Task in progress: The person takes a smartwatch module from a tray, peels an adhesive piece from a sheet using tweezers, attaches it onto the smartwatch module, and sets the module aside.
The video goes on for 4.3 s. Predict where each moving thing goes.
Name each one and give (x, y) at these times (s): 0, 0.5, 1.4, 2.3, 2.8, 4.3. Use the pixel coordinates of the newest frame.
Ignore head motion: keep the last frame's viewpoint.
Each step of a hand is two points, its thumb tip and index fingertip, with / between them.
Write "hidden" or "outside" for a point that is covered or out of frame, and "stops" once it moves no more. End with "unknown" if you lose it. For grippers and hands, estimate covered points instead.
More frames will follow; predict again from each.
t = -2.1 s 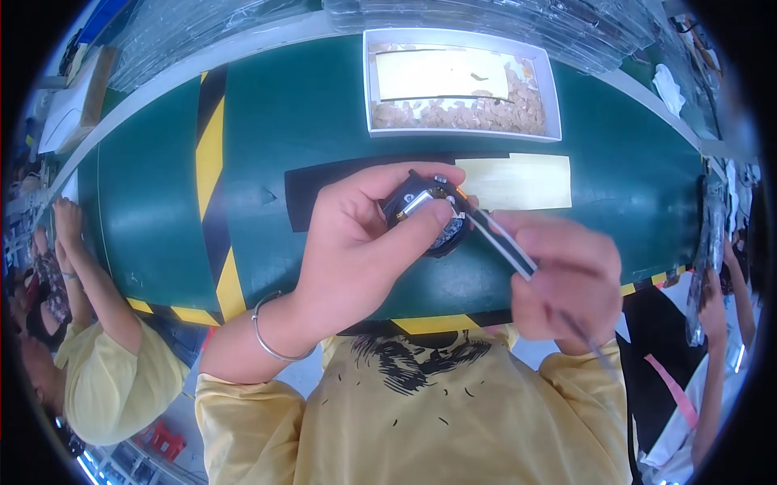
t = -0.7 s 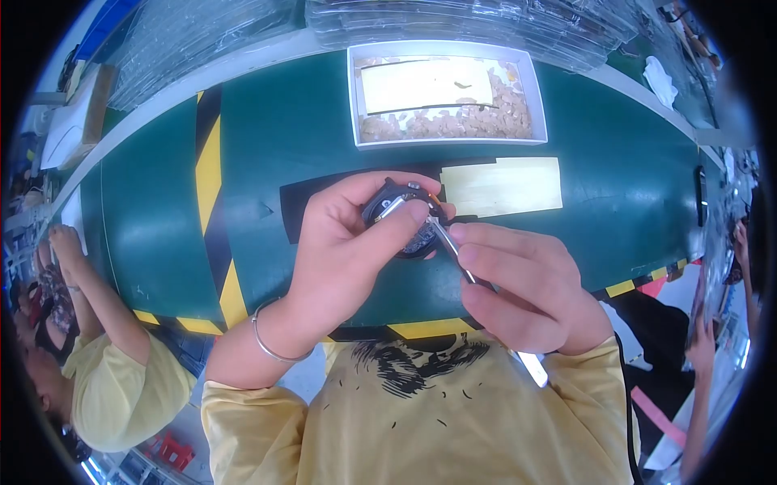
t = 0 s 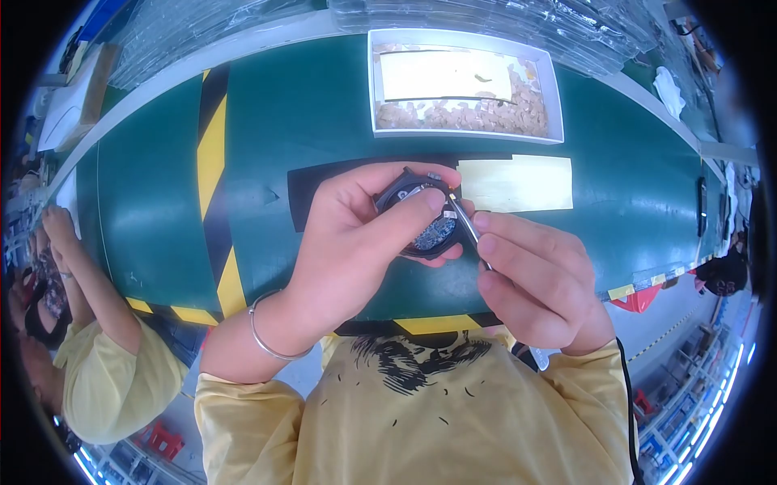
black smartwatch module: (420, 216) (426, 219) (431, 223) (433, 222) (428, 216) (429, 201)
metal tweezers: (489, 267) (495, 275) (502, 271) (517, 263) (518, 252) (540, 257)
left hand: (434, 198)/(456, 183) (428, 194)/(456, 180) (424, 203)/(462, 181) (428, 206)/(463, 177) (431, 212)/(456, 168) (438, 180)/(456, 172)
right hand: (480, 257)/(497, 280) (489, 265)/(503, 285) (495, 265)/(510, 284) (497, 259)/(518, 270) (494, 245)/(516, 254) (517, 250)/(533, 242)

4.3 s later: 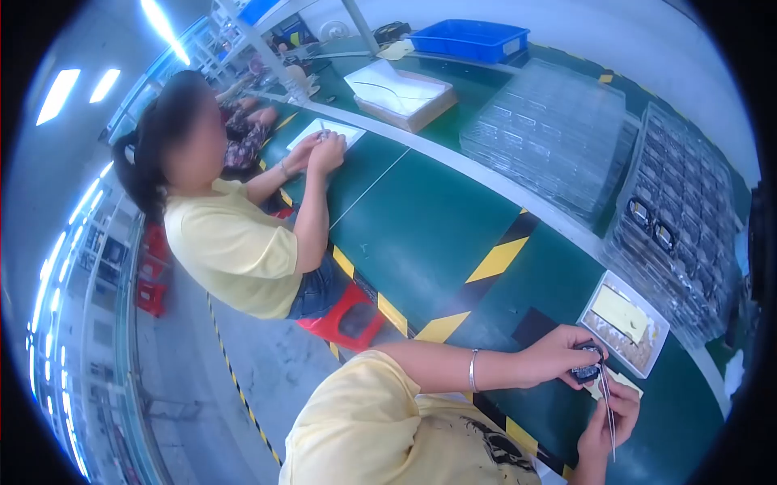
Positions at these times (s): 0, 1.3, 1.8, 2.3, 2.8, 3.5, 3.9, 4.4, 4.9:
black smartwatch module: (586, 363) (582, 346) (619, 290) (695, 261) (686, 264) (686, 264) (686, 264) hidden hidden
black smartwatch module: hidden hidden (474, 205) (474, 205) (474, 205) (458, 204) (594, 327) (595, 371) (591, 375)
metal tweezers: (608, 410) (638, 406) (632, 428) (635, 420) (635, 409) (635, 390) (638, 383) (609, 398) (618, 405)
left hand: (599, 354)/(603, 357) (598, 341)/(600, 342) (623, 289)/(629, 275) (697, 252)/(698, 243) (689, 245)/(698, 235) (458, 216)/(464, 183) (608, 303)/(604, 314) (599, 373)/(612, 360) (595, 380)/(609, 365)
right hand: (602, 402)/(610, 402) (631, 397)/(640, 394) (624, 413)/(636, 409) (627, 402)/(644, 396) (627, 393)/(639, 385) (620, 386)/(623, 373) (621, 384)/(622, 370) (597, 389)/(606, 374) (598, 394)/(603, 381)

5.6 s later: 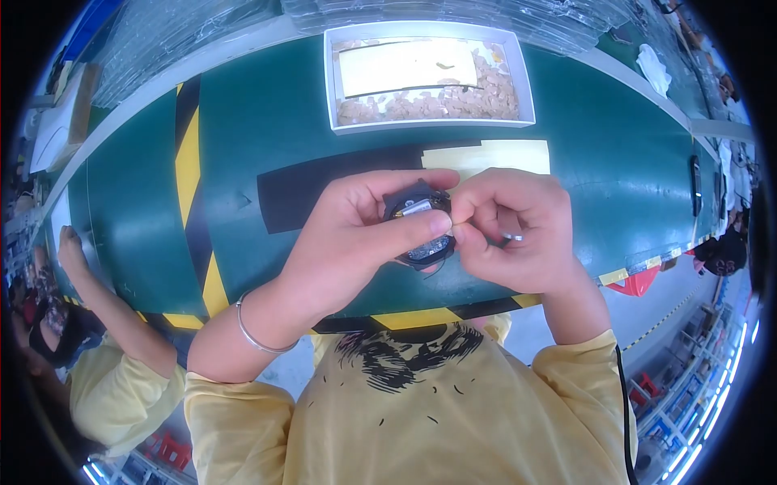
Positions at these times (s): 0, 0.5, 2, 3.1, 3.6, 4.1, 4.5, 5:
black smartwatch module: (420, 224) (422, 239) (402, 189) (443, 223) (448, 218) (393, 150) (410, 171) (414, 170)
metal tweezers: (507, 235) (498, 249) (558, 153) (556, 161) (569, 153) (575, 148) (558, 203) (553, 210)
left hand: (445, 217)/(458, 181) (455, 235)/(473, 205) (405, 198)/(418, 163) (443, 218)/(476, 166) (452, 216)/(484, 164) (386, 151)/(397, 109) (409, 179)/(417, 131) (414, 179)/(421, 131)
right hand: (461, 228)/(462, 224) (471, 240)/(468, 233) (519, 152)/(528, 141) (517, 163)/(523, 153) (533, 149)/(543, 140) (534, 157)/(555, 136) (524, 213)/(554, 192) (510, 220)/(544, 202)

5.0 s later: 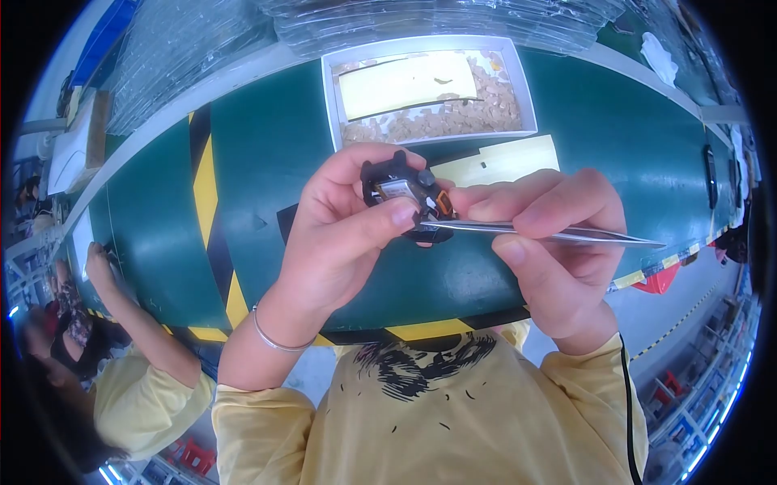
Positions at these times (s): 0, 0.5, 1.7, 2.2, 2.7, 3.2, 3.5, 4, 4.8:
black smartwatch module: (407, 198) (408, 196) (383, 207) (389, 217) stops
metal tweezers: (541, 232) (538, 227) (457, 263) (462, 267) (463, 271) (462, 271) (460, 271) (460, 271) (463, 264)
left hand: (410, 205)/(415, 156) (408, 203)/(415, 158) (381, 183)/(408, 163) (377, 196)/(414, 166) (373, 206)/(413, 172) (380, 203)/(414, 173) (375, 207)/(412, 172) (383, 207)/(415, 176) (383, 213)/(411, 177)
right hand: (499, 243)/(532, 225) (497, 241)/(526, 218) (431, 247)/(438, 247) (437, 261)/(447, 265) (437, 268)/(448, 271) (438, 263)/(449, 268) (437, 262)/(448, 267) (441, 263)/(449, 270) (438, 254)/(451, 260)

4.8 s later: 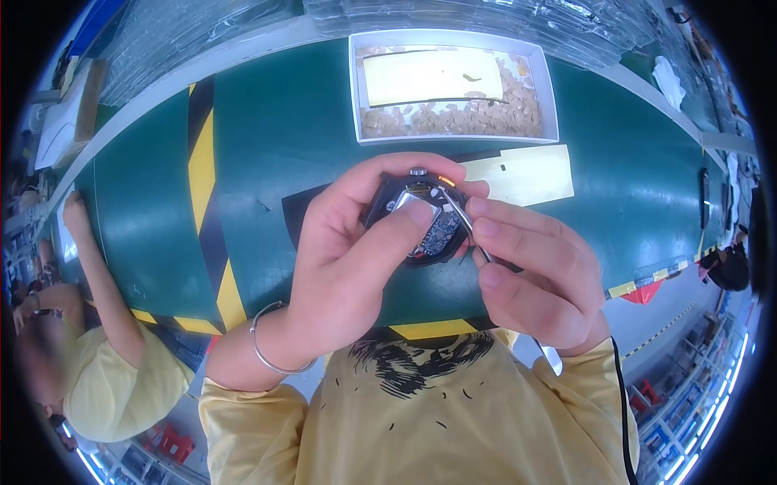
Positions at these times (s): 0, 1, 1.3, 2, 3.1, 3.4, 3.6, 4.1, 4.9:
black smartwatch module: (418, 217) (417, 213) (415, 212) (403, 212) outside outside stops
metal tweezers: (497, 269) (512, 267) (525, 264) (516, 273) (623, 218) (618, 214) (610, 211) (594, 206) (580, 203)
left hand: (419, 210)/(452, 175) (419, 207)/(452, 173) (422, 202)/(457, 168) (421, 204)/(448, 180) outside outside unknown
right hand: (469, 257)/(488, 265) (470, 250)/(492, 250) (475, 242)/(496, 243) (471, 251)/(490, 253) (592, 190)/(604, 192) (588, 189)/(599, 189) (575, 187)/(585, 189) (549, 189)/(561, 185) (552, 188)/(558, 182)

